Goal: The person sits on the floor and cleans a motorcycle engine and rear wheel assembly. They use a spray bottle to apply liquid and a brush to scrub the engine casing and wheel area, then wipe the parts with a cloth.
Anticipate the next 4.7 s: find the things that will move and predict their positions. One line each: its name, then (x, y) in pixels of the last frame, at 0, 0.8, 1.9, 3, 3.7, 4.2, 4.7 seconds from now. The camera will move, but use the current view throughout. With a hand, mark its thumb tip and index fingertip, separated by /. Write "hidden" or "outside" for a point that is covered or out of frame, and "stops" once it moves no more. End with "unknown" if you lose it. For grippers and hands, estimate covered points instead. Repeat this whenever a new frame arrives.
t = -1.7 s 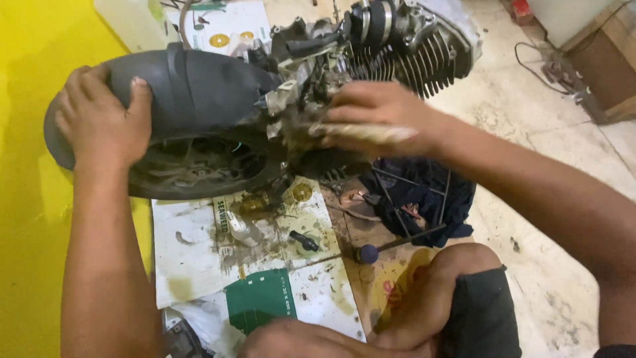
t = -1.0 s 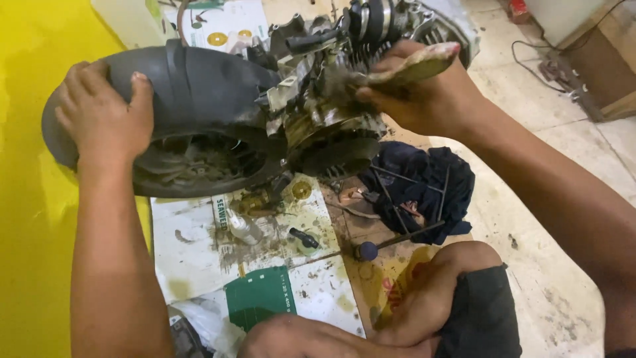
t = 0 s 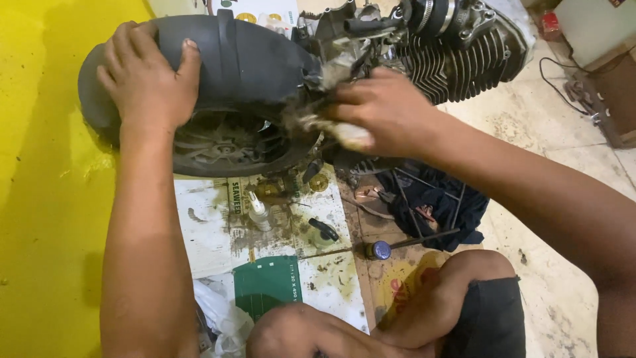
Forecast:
paintbrush with pale handle: (328, 127) (291, 126) (309, 117) (285, 147) (303, 144) (291, 151) hidden
left hand: (185, 43)/(149, 26) (185, 43)/(153, 28) (185, 42)/(152, 29) (185, 43)/(145, 24) (189, 42)/(143, 16) (185, 40)/(140, 21) (280, 76)/(272, 34)
right hand: (352, 141)/(321, 111) (318, 125)/(319, 122) (341, 111)/(345, 109) (310, 137)/(334, 137) (321, 131)/(334, 122) (311, 126)/(331, 136) unknown

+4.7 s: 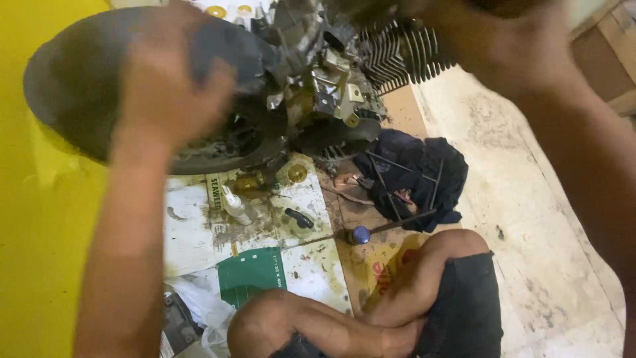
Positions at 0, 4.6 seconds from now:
left hand: (228, 72)/(215, 30) (267, 62)/(244, 19)

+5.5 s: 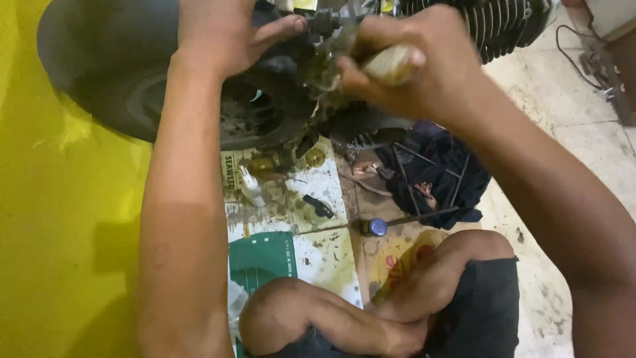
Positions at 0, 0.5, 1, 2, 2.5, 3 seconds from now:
paintbrush with pale handle: (368, 66) (322, 141) (307, 141) (396, 33) (378, 59) (411, 85)
right hand: (340, 77)/(338, 71) (308, 136)/(329, 159) (299, 130)/(307, 138) (365, 28)/(372, 12) (365, 63)/(365, 52) (387, 75)/(394, 65)

